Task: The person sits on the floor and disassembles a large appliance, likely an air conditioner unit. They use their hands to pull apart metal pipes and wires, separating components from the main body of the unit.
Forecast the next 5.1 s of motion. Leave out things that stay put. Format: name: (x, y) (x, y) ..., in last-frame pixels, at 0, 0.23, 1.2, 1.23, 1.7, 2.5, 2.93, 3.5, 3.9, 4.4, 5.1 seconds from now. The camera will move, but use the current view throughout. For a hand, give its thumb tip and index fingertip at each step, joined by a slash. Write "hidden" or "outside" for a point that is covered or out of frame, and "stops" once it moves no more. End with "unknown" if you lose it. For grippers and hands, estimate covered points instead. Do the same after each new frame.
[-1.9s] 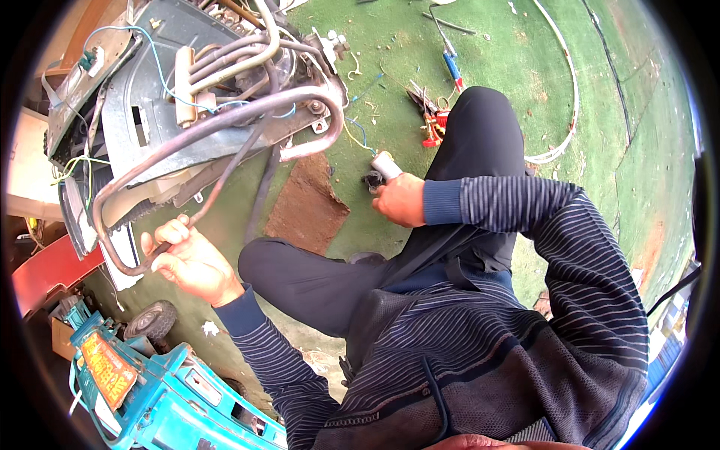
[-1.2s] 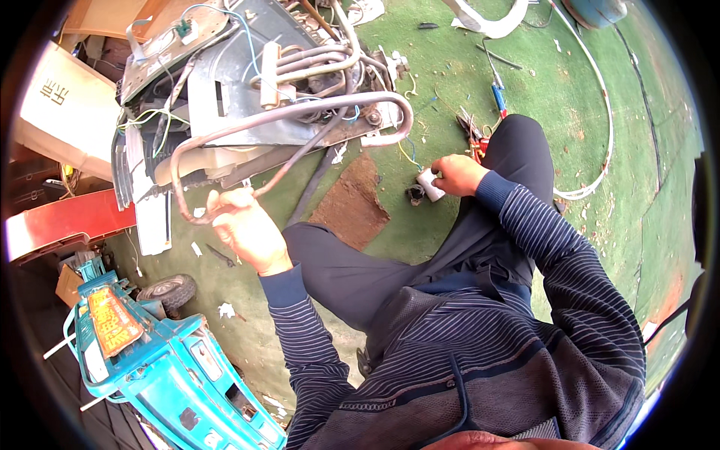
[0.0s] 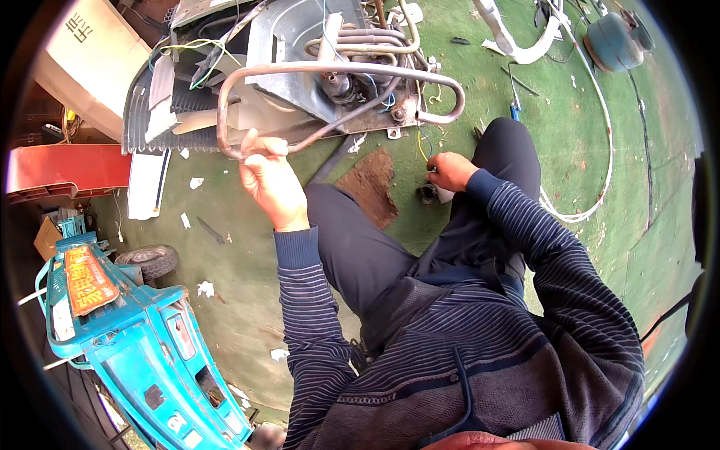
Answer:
bent copper pipe: (309, 66) (307, 64) (306, 65) (307, 66) (302, 74) (299, 77) (295, 86) (278, 130) (286, 136) (297, 111) (289, 137)
left hand: (249, 163)/(254, 131) (248, 163)/(255, 129) (244, 165)/(252, 130) (242, 165)/(250, 131) (117, 102)/(178, 60) (256, 89)/(248, 74) (253, 96)/(244, 88) (234, 135)/(225, 134) (230, 139)/(226, 139) (241, 130)/(235, 122) (233, 141)/(235, 133)
right hand: (430, 178)/(432, 171) (423, 182)/(425, 176) (382, 150)/(374, 134) (373, 144)/(364, 127) (334, 140)/(345, 129) (324, 146)/(336, 133) (326, 145)/(334, 136) (343, 154)/(349, 138) (344, 146)/(349, 136) (333, 140)/(341, 133) (329, 152)/(331, 144)

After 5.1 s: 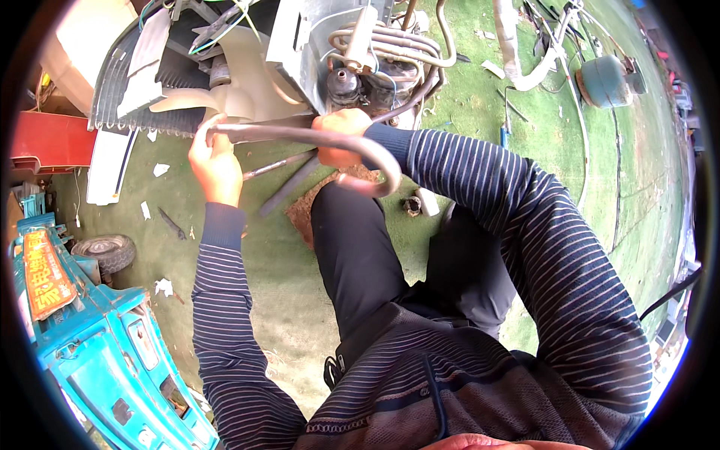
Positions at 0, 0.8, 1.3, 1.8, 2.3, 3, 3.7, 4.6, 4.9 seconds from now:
bent copper pipe: (281, 134) (280, 112) (283, 102) (224, 171) (233, 162) (222, 153) (214, 145) (205, 156) (205, 156)
left hand: (216, 131)/(219, 121) (226, 123)/(230, 118) (228, 117)/(230, 118) (246, 125)/(248, 127) (255, 123)/(254, 125) (340, 144)/(334, 140) (335, 141)/(327, 138) stops
right hand: (324, 157)/(326, 148) (387, 133)/(387, 122) (364, 132)/(374, 126) (362, 139)/(372, 128) (360, 140)/(373, 130) (422, 212)/(430, 191) (462, 240)/(470, 234) (468, 230)/(475, 224) (468, 230)/(476, 225)

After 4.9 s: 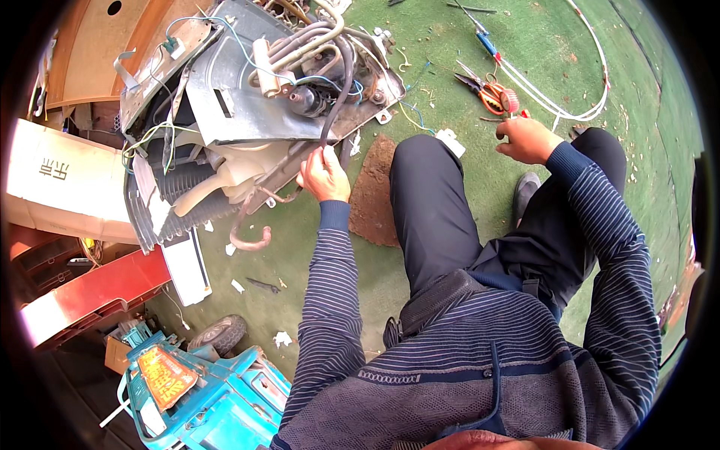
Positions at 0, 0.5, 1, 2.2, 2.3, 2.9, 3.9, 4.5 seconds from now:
left hand: (329, 148)/(329, 151) (328, 148)/(330, 150) (328, 147)/(329, 150) (329, 149)/(328, 150) (329, 149)/(328, 150) (329, 147)/(329, 150) (329, 148)/(328, 150) (407, 182)/(375, 164)
right hand: (502, 150)/(508, 141) (503, 150)/(509, 142) (502, 148)/(508, 140) (502, 148)/(506, 140) (502, 148)/(507, 139) (503, 145)/(507, 136) (506, 154)/(511, 147) (503, 210)/(505, 192)

